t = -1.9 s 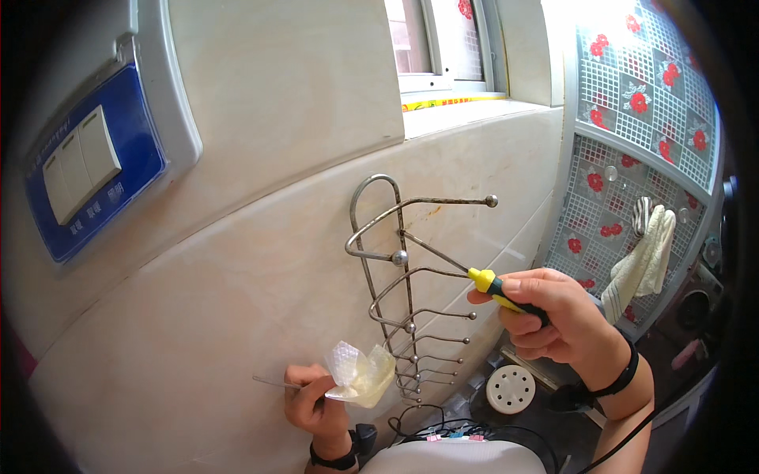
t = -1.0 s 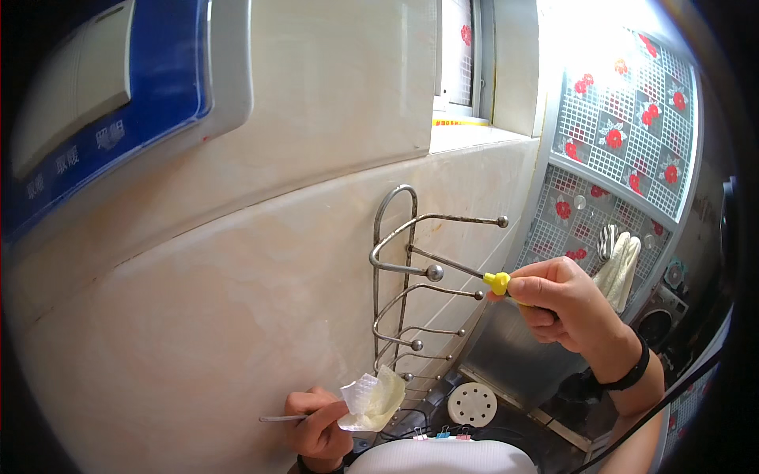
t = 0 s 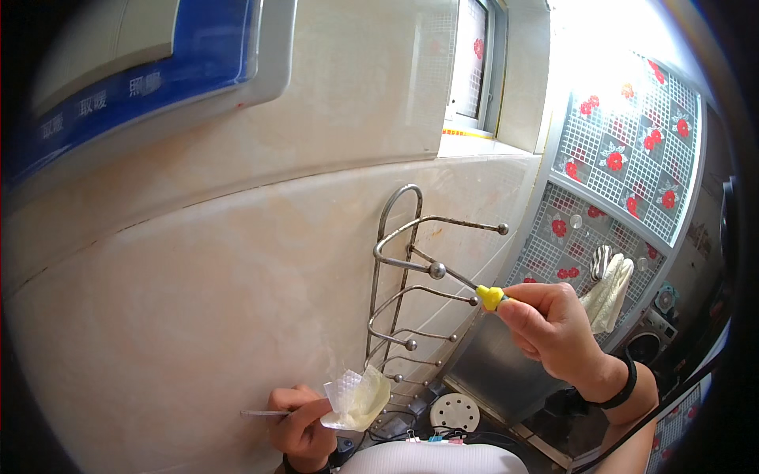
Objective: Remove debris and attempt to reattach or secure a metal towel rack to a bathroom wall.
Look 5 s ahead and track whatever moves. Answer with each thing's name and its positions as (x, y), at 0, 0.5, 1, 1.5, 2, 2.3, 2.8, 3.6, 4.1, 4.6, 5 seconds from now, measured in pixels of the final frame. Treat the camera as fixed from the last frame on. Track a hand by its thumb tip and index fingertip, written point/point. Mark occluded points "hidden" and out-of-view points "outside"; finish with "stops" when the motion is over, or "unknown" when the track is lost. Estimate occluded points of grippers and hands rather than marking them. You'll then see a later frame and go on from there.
yellow and green screwdriver: (490, 297) (496, 290) (498, 284) (492, 294) (500, 280) (495, 291) (491, 286) (491, 287) (482, 293) (503, 307) (532, 292)
small black and yellow screwdriver: (280, 412) (284, 415) (283, 411) (281, 408) (284, 408) (282, 414) (278, 396) (278, 401) (275, 400) (275, 404) (375, 438)
crumpled stained tissue: (357, 398) (361, 399) (359, 400) (358, 398) (360, 396) (360, 402) (353, 385) (355, 395) (352, 395) (350, 392) (390, 390)
left hand: (322, 402)/(329, 398) (330, 402)/(332, 401) (334, 401)/(329, 405) (320, 401)/(329, 398) (327, 401)/(331, 395) (327, 399)/(325, 403) (325, 395)/(325, 391) (325, 401)/(327, 395) (322, 400)/(325, 395) (325, 406)/(325, 398) (379, 407)/(374, 410)
right hand: (502, 304)/(488, 315) (518, 285)/(494, 311) (520, 278)/(496, 304) (503, 298)/(499, 313) (519, 274)/(497, 298) (506, 295)/(496, 317) (512, 280)/(497, 305) (504, 292)/(512, 323) (495, 304)/(504, 318) (512, 327)/(506, 313) (544, 299)/(526, 299)

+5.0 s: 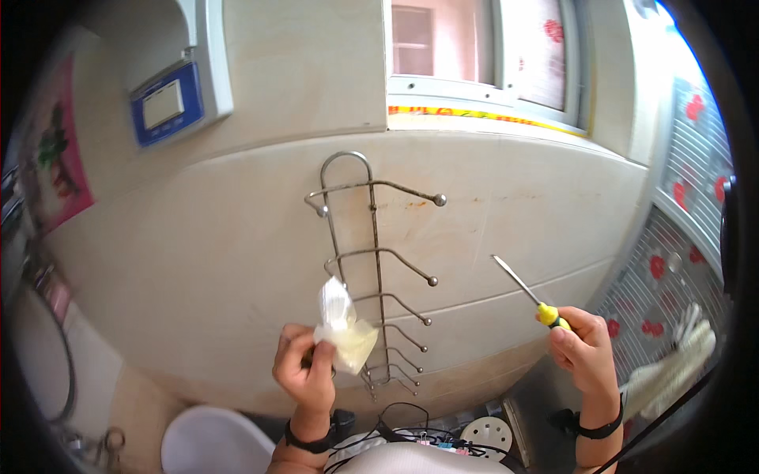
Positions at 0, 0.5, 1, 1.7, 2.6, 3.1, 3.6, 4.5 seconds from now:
yellow and green screwdriver: (546, 314) (566, 297) (565, 296) (566, 306) (555, 314) (568, 317) (615, 351) hidden
small black and yellow screwdriver: (308, 358) (327, 336) (331, 312) (336, 298) hidden hidden (545, 318) (627, 397)
crumpled stained tissue: (345, 332) (346, 278) (353, 260) (341, 241) (347, 216) (381, 290) (559, 326) (625, 422)
left hand: (327, 338)/(322, 338) (338, 303)/(337, 301) (345, 279)/(346, 285) (346, 260)/(336, 247) (349, 229)/(345, 222) (388, 316)/(390, 301) (551, 336)/(559, 330) (618, 417)/(625, 417)
right hand: (552, 327)/(541, 321) (577, 306)/(556, 303) (577, 304)/(556, 304) (576, 312)/(557, 312) (566, 321)/(547, 321) (577, 325)/(560, 325) (614, 362)/(609, 354) unknown

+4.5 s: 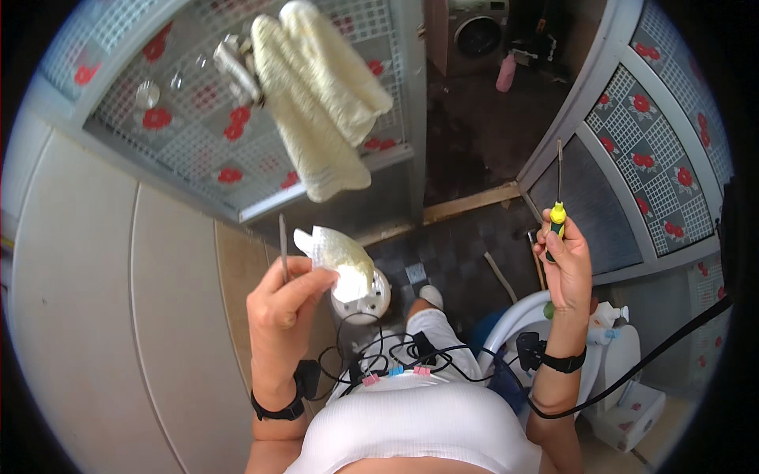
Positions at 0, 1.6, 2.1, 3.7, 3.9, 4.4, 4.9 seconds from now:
yellow and green screwdriver: (557, 214) (548, 38) outside (287, 42) (284, 55) (270, 58) (204, 77)
small black and yellow screwdriver: (286, 268) (452, 33) (376, 10) (239, 45) (233, 55) (201, 65) (168, 92)
crumpled stained tissue: (338, 261) (459, 20) (390, 9) (328, 116) (328, 116) (328, 116) hidden
left hand: (321, 280)/(325, 271) (454, 21)/(455, 24) (391, 12)/(390, 13) (245, 42)/(247, 44) (230, 55)/(223, 61) (196, 68)/(196, 70) (163, 95)/(164, 94)
right hand: (545, 231)/(539, 210) (550, 41)/(545, 42) (480, 0)/(477, 3) (289, 44)/(289, 42) (287, 57)/(287, 55) (271, 60)/(272, 59) (206, 75)/(206, 78)

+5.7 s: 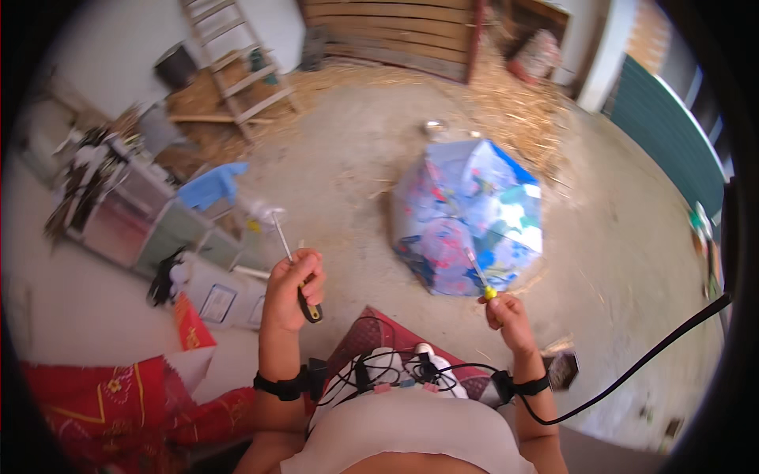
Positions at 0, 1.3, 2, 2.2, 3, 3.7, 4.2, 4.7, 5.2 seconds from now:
yellow and green screwdriver: (489, 293) (314, 86) (200, 101) (189, 118) (199, 96) (210, 110) (203, 121) (196, 126) (210, 116)
small black and yellow screwdriver: (299, 284) hidden (205, 115) (203, 117) (197, 101) (206, 115) (198, 126) (189, 134) (155, 170)
gray mesh cabinet door: hidden (149, 144) (149, 144) (149, 144) (149, 144) (145, 134) (146, 125) stops
left hand: (309, 257)/(314, 259) (224, 27)/(232, 38) (202, 109)/(198, 114) (189, 116)/(194, 120) (195, 98)/(203, 98) (206, 113)/(213, 111) (198, 126)/(202, 123) (192, 129)/(194, 128) (208, 119)/(208, 120)
right hand: (493, 300)/(481, 303) (315, 85)/(315, 92) (211, 96)/(205, 98) (199, 110)/(192, 114) (169, 142)/(163, 143) (156, 158)/(157, 160) (191, 135)/(194, 141) (195, 126)/(196, 131) (164, 162)/(167, 163)

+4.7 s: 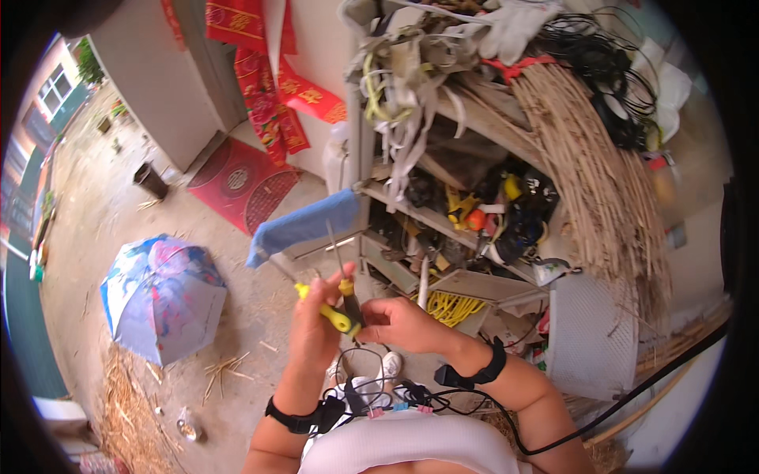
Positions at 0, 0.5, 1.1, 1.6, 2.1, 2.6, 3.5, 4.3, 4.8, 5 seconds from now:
yellow and green screwdriver: (304, 292) (255, 303) (240, 316) (236, 313) (239, 310) (237, 315) (269, 303) (251, 311) (256, 308) (258, 307)
small black and yellow screwdriver: (346, 290) (468, 233) (482, 234) hidden hidden hidden hidden hidden hidden hidden
large yellow and black screwdriver: hidden hidden hidden hidden hidden hidden (480, 268) (481, 207) (495, 176) (494, 200)
left hand: (310, 280)/(323, 298) (257, 293)/(272, 306) (257, 307)/(262, 306) (250, 305)/(255, 307) (246, 303)/(254, 310) (246, 308)/(253, 313) (280, 296)/(285, 307) (260, 303)/(266, 315) unknown
right hand: (360, 333)/(358, 325) (456, 261)/(458, 270) (489, 212)/(486, 221) (472, 247)/(468, 250) (445, 231)/(464, 207) (440, 200)/(454, 193) (479, 290)/(469, 286) (480, 213)/(473, 219) (492, 172)/(488, 179) (490, 205)/(486, 211)

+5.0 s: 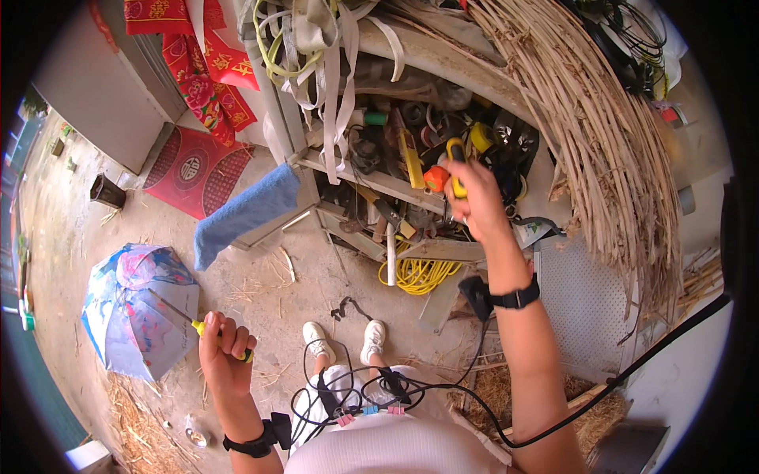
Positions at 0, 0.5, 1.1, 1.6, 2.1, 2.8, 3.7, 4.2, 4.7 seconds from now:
yellow and green screwdriver: (200, 327) (267, 327) (286, 324) (190, 342) (166, 365) (181, 329) (270, 311) (268, 335) (259, 351)
large yellow and black screwdriver: (457, 156) (399, 254) (327, 323) (228, 344) (200, 359) (224, 333) (311, 334) (307, 349) (304, 381)
rusty putty knife with wooden handle: hidden hidden hidden hidden hidden hidden (411, 260) (292, 315) (287, 334)
left hand: (210, 316)/(219, 324) (290, 319)/(297, 310) (315, 319)/(321, 302) (212, 326)/(217, 319) (179, 346)/(182, 340) (201, 311)/(209, 308) (305, 308)/(314, 302) (292, 319)/(298, 336) (285, 342)/(298, 343)
right hand: (452, 164)/(449, 170) (402, 283)/(395, 277) (337, 346)/(346, 336) (397, 140)/(402, 140) (388, 125)/(403, 122) (423, 128)/(432, 136) (454, 313)/(455, 286) (353, 364)/(343, 327) (329, 378)/(307, 365)

